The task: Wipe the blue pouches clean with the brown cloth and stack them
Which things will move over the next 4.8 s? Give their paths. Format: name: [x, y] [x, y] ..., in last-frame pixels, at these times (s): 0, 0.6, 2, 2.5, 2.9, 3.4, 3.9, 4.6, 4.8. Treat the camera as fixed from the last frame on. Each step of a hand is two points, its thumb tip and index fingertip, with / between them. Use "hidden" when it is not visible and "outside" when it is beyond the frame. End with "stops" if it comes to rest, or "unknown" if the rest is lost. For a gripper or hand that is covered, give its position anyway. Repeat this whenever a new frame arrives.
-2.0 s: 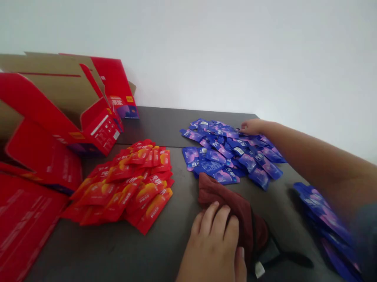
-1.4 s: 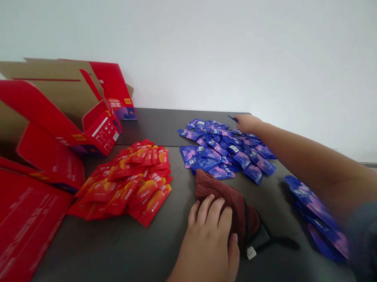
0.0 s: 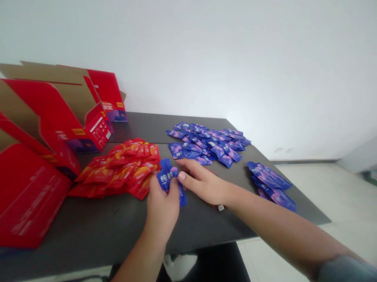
brown cloth: [209, 189] [213, 197] [194, 215] [197, 201] [196, 217] [200, 202] [198, 216] [197, 209] [197, 198]
blue pouch: [171, 180] [176, 195] [174, 186] [177, 196] [175, 186] [176, 197] [175, 189] [177, 200] [177, 199]
left hand: [174, 177]/[169, 171] [182, 206]/[168, 171] [176, 212]/[168, 179] [172, 198]/[170, 180] [175, 206]/[171, 177] [174, 205]/[169, 178] [179, 211]/[171, 180] stops
right hand: [175, 179]/[171, 164] [202, 183]/[191, 170] [178, 204]/[174, 207] [181, 179]/[179, 180] [180, 203]/[174, 205] [182, 182]/[179, 183] [181, 204]/[173, 206] [177, 191]/[172, 193] [179, 182]/[177, 183]

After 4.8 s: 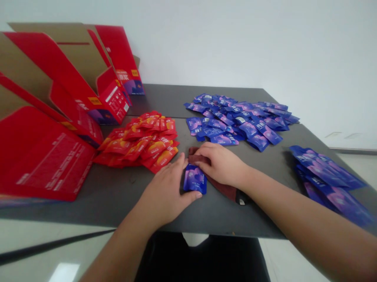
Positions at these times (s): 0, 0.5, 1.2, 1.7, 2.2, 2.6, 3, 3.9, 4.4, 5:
brown cloth: [217, 180] [217, 206] [215, 192] [217, 172] [214, 186] [215, 179] [209, 195] [226, 162] [224, 165] [226, 193]
blue pouch: [194, 179] [196, 166] [196, 179] [196, 175] [195, 180] [195, 178] [195, 164] [195, 156] [206, 173] [203, 179]
left hand: [195, 190]/[185, 157] [196, 191]/[186, 156] [196, 193]/[186, 156] [196, 185]/[188, 159] [193, 187]/[185, 153] [193, 188]/[187, 158] [194, 187]/[185, 154] [195, 181]/[199, 160] [196, 178]/[194, 159] [208, 189]/[195, 157]
right hand: [198, 162]/[195, 163] [200, 199]/[193, 199] [197, 175]/[194, 176] [203, 157]/[200, 153] [196, 169]/[193, 170] [202, 164]/[195, 160] [191, 186]/[186, 189] [216, 144]/[214, 140] [215, 149]/[212, 143] [208, 177]/[207, 178]

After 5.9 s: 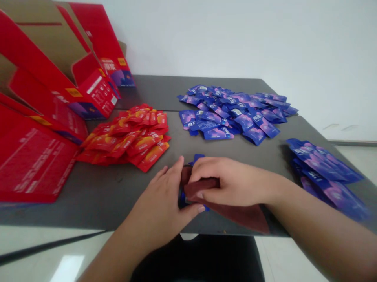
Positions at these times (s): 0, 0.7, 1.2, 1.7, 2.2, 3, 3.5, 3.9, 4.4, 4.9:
brown cloth: [224, 207] [226, 184] [219, 213] [224, 180] [223, 215] [223, 198] [226, 189] [223, 177] [219, 217] [229, 196]
blue pouch: [194, 188] [197, 186] [193, 186] [198, 184] [194, 175] [196, 193] [198, 187] [199, 184] [195, 173] [198, 187]
left hand: [198, 201]/[185, 161] [198, 213]/[191, 165] [200, 211]/[187, 159] [198, 205]/[188, 164] [198, 205]/[187, 162] [199, 203]/[185, 159] [199, 202]/[189, 164] [195, 200]/[190, 165] [193, 204]/[188, 164] [198, 205]/[188, 163]
right hand: [200, 196]/[195, 194] [203, 159]/[200, 157] [193, 197]/[192, 196] [205, 157]/[202, 156] [194, 203]/[190, 199] [203, 187]/[186, 156] [202, 165]/[196, 160] [209, 157]/[199, 145] [194, 203]/[195, 209] [205, 172]/[199, 175]

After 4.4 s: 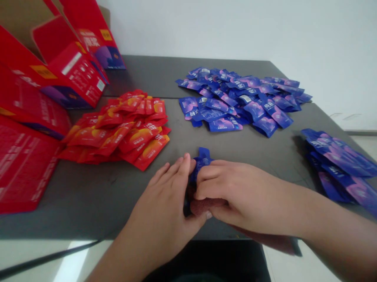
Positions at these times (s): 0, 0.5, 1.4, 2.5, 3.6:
brown cloth: [230, 219] [239, 195] [238, 204] [241, 190] [256, 160]
blue pouch: [200, 171] [205, 187] [205, 188] [206, 186] [373, 186]
left hand: [199, 205]/[192, 160] [204, 206]/[192, 159] [206, 207]/[193, 159] [201, 198]/[192, 161] [289, 221]/[282, 174]
right hand: [203, 207]/[204, 214] [212, 170]/[206, 173] [211, 181]/[205, 184] [213, 164]/[206, 165] outside/[376, 163]

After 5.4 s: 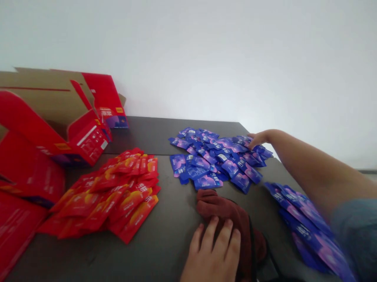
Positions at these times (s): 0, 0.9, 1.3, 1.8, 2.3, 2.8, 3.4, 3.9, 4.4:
brown cloth: [236, 223] [236, 223] [236, 223] [236, 223] [236, 223] [236, 223] [236, 223] [209, 220] [176, 256]
blue pouch: [243, 141] [236, 138] [234, 136] [221, 136] [226, 121] [205, 137] [180, 232] [177, 257] [176, 264]
left hand: [228, 259]/[238, 231] [236, 250]/[239, 232] [229, 266]/[238, 230] outside/[240, 231] [245, 279]/[242, 231] [250, 280]/[244, 233] [168, 210]/[171, 201] [186, 253]/[163, 204] outside/[168, 212]
right hand: [244, 138]/[245, 134] [238, 141]/[239, 138] [231, 142]/[232, 139] [220, 143]/[222, 140] [220, 126]/[225, 125] [202, 138]/[207, 133] outside/[184, 213] [218, 235]/[202, 219] [188, 272]/[174, 265]

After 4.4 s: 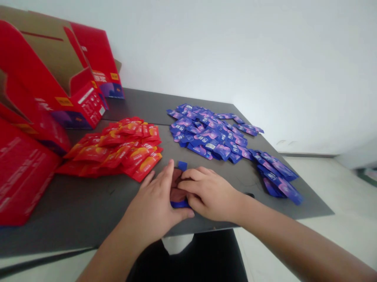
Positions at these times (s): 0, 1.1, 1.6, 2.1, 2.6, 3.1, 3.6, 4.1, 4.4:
brown cloth: [180, 188] [203, 185] [203, 185] [203, 185] [203, 185] [203, 185] [184, 176] [190, 187] [199, 182]
left hand: [186, 208]/[172, 162] [185, 204]/[179, 174] [185, 204]/[179, 174] [185, 204]/[179, 174] [186, 204]/[180, 175] [186, 205]/[178, 171] [186, 208]/[171, 163] [186, 210]/[172, 163] [184, 203]/[173, 169]
right hand: [190, 196]/[179, 193] [267, 181]/[269, 165] [263, 175]/[274, 164] [265, 182]/[275, 163] [229, 165]/[239, 146] [207, 151]/[215, 133] [185, 194]/[177, 181] [185, 186]/[179, 185] [191, 170]/[183, 159]

